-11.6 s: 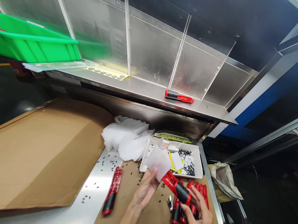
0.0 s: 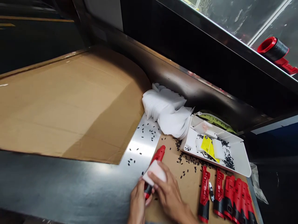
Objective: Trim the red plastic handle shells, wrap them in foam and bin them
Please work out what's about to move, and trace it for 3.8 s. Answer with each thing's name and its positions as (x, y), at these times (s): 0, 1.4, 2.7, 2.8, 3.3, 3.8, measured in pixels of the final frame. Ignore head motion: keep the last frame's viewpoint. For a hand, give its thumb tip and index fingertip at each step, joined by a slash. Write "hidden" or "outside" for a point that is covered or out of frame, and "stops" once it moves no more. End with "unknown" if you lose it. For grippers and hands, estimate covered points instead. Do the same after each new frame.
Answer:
white sponge pad: (155, 174) (151, 182) (169, 156) (161, 172) (162, 160) (170, 152)
right hand: (157, 173)/(149, 162) (155, 167)/(153, 152) (166, 174)/(161, 159) (165, 174)/(161, 159) (161, 175)/(155, 160) (170, 165)/(167, 152)

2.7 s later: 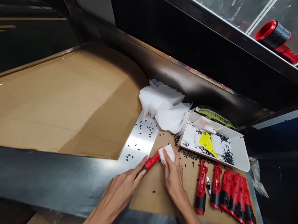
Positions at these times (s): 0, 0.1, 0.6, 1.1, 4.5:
red and black handle shell: (149, 164) (148, 168) (149, 171) (149, 168) outside
white sponge pad: (167, 154) (158, 170) (159, 158) (167, 150) hidden
left hand: (140, 172)/(144, 159) (142, 176)/(141, 159) (142, 178)/(142, 177) (140, 180)/(140, 174) outside
right hand: (162, 171)/(158, 157) (162, 172)/(157, 157) (157, 172)/(151, 158) (167, 163)/(164, 150) unknown

